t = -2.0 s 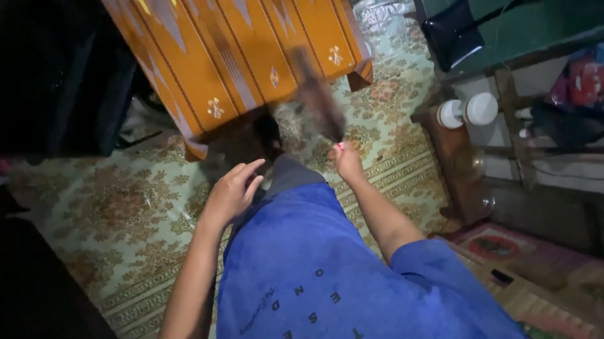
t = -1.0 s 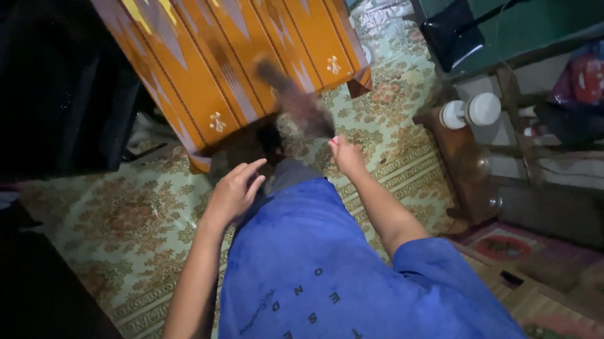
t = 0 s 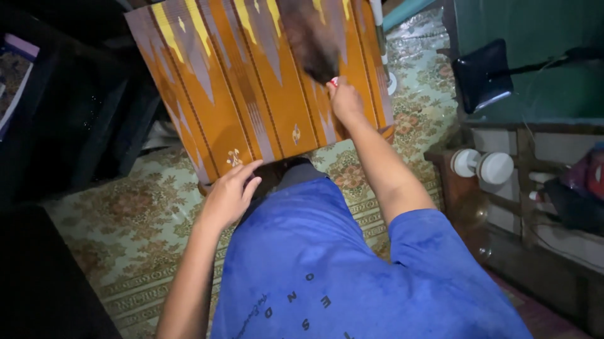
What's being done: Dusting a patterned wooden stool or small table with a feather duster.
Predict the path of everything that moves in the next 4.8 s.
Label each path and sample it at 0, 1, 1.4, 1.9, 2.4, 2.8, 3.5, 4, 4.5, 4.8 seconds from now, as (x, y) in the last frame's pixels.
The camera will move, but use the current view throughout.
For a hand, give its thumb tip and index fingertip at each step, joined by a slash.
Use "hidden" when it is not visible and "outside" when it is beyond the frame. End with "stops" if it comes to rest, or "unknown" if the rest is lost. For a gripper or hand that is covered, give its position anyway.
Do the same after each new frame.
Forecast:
brown feather duster with red handle: (314, 45) (214, 116) (287, 162) (262, 183) (234, 181) (249, 174) (207, 99) (236, 83) (220, 102) (250, 118)
left hand: (259, 178)/(258, 160) (203, 237)/(201, 217) (249, 256)/(249, 240) (262, 233)/(256, 224) (251, 230)/(235, 216) (261, 223)/(247, 209) (229, 152)/(211, 138) (226, 144)/(212, 125) (225, 159)/(208, 142) (239, 173)/(226, 154)
right hand: (328, 83)/(340, 83) (246, 142)/(254, 139) (288, 195)/(288, 203) (271, 222)/(268, 221) (354, 209)/(352, 198) (358, 195)/(356, 182) (349, 180)/(349, 168) (335, 162)/(337, 151) (324, 169)/(325, 155) (338, 185)/(338, 170)

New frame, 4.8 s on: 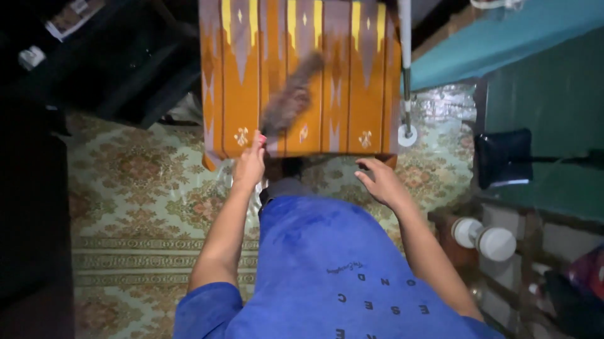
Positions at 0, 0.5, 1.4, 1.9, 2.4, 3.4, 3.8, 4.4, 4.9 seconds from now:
brown feather duster with red handle: (286, 104) (236, 136) (277, 151) (235, 117) (264, 73) (234, 87) (231, 126) (265, 153) (236, 141)
left hand: (263, 151)/(256, 131) (250, 187)/(235, 173) (259, 200)/(251, 181) (251, 168)/(234, 154) (260, 128)/(249, 108) (248, 140)/(231, 125) (248, 174)/(232, 160) (255, 205)/(244, 188) (251, 190)/(237, 177)
right hand: (356, 174)/(358, 162) (359, 211)/(360, 202) (358, 212)/(358, 202) (361, 198)/(363, 189) (357, 177)/(359, 166) (352, 170)/(356, 152) (353, 193)/(355, 176) (359, 209)/(360, 195) (360, 207)/(361, 194)

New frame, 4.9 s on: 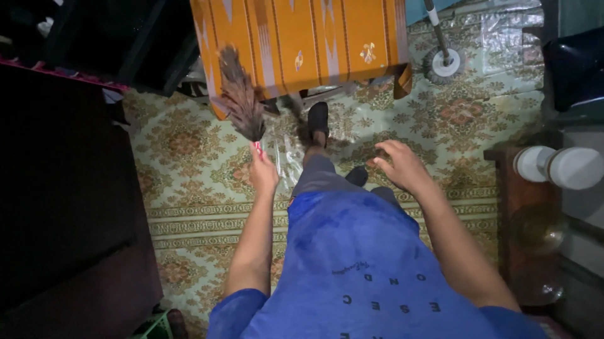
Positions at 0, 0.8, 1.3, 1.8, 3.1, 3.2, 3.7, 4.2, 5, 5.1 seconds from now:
brown feather duster with red handle: (243, 104) (234, 45) (278, 33) (268, 52) (253, 120) (284, 114) (244, 85) (250, 51) (238, 32) (196, 42)
left hand: (265, 153)/(250, 141) (257, 104)/(239, 90) (264, 93)/(256, 70) (264, 107)/(250, 89) (272, 170)/(258, 156) (277, 168)/(268, 150) (257, 137)/(243, 123) (256, 111)/(241, 91) (241, 77)/(225, 58) (224, 81)/(202, 69)
right hand: (377, 161)/(378, 146) (372, 139)/(378, 124) (364, 131)/(369, 115) (364, 137)/(368, 123) (376, 174)/(377, 160) (373, 170)/(374, 157) (364, 153)/(367, 141) (365, 138)/(368, 125) (353, 117)/(357, 102) (353, 116)/(357, 102)

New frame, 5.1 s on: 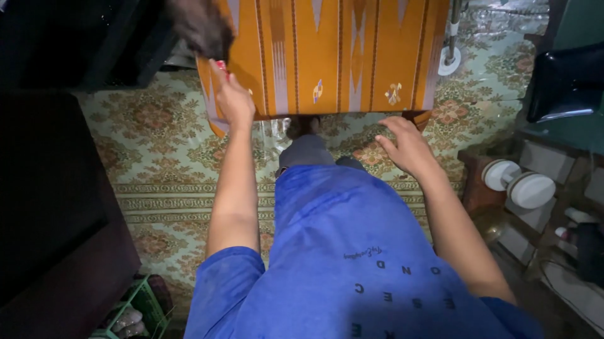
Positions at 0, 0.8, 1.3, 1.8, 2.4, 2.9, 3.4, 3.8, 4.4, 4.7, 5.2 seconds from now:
brown feather duster with red handle: (203, 26) (275, 60) (246, 113) (312, 122) (372, 84) (371, 36) (406, 34) (384, 42) (418, 116) (460, 164) (439, 136)
left hand: (232, 74)/(208, 59) (268, 123)/(255, 101) (267, 165)/(251, 150) (298, 181)/(293, 161) (340, 142)/(338, 117) (339, 106)/(335, 80) (361, 100)/(362, 70) (347, 105)/(345, 76) (376, 161)/(374, 144) (409, 207)/(413, 187) (393, 233)/(396, 210)
right hand: (377, 138)/(381, 121) (381, 166)/(384, 152) (385, 192)/(387, 178) (405, 193)/(411, 174) (458, 159)/(481, 136) (480, 126)/(505, 99) (475, 115)/(500, 87) (469, 134)/(490, 107) (435, 200)/(445, 184) (395, 201)/(391, 205) (412, 198)/(414, 198)

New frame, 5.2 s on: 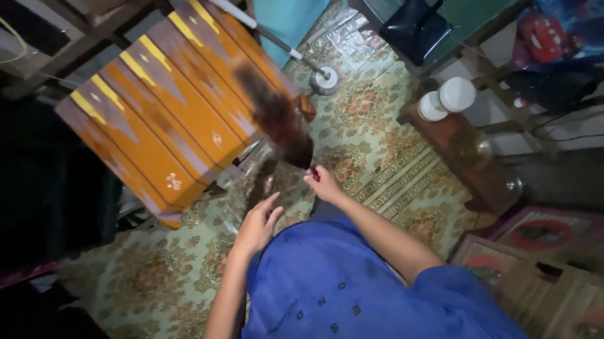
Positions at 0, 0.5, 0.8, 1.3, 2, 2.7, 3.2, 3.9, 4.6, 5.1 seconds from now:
brown feather duster with red handle: (281, 124) (271, 160) (281, 155) (262, 173) (275, 93) (256, 100) (245, 129) (264, 169) (266, 185) (263, 153)
left hand: (281, 210)/(277, 193) (237, 239)/(234, 220) (222, 251)/(220, 233) (222, 241)/(221, 222) (217, 163)/(217, 144) (224, 139)/(223, 122) (219, 175)/(216, 156) (232, 241)/(231, 221) (229, 257)/(229, 236) (217, 220)/(217, 198)
right hand: (305, 176)/(310, 175) (303, 186)/(315, 184) (303, 190)/(312, 187) (299, 196)/(308, 190) (298, 136)/(307, 138) (289, 125)/(299, 127) (282, 151)/(290, 149) (297, 205)/(304, 201) (299, 212)/(310, 209) (297, 176)/(305, 178)

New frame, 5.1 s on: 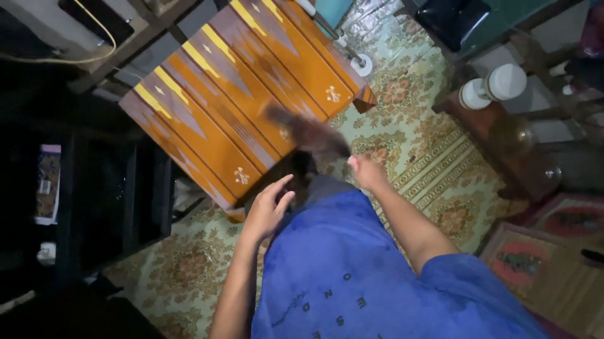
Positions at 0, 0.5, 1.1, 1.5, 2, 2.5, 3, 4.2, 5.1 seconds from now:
brown feather duster with red handle: (315, 137) (325, 92) (287, 89) (258, 61) (286, 46) (290, 105) (317, 154) (231, 180) (280, 111)
left hand: (292, 194)/(289, 175) (291, 144)/(290, 126) (276, 125)/(273, 111) (259, 133)/(254, 120) (257, 158)/(250, 145) (266, 186)/(260, 170) (293, 233)/(290, 217) (267, 208)/(263, 210) (302, 154)/(302, 154)
right hand: (350, 159)/(356, 161) (356, 124)/(362, 126) (326, 103)/(334, 100) (293, 82)/(300, 81) (297, 76)/(301, 81) (322, 140)/(327, 137) (350, 190)/(357, 184) (356, 179)/(351, 172) (371, 159)/(366, 160)

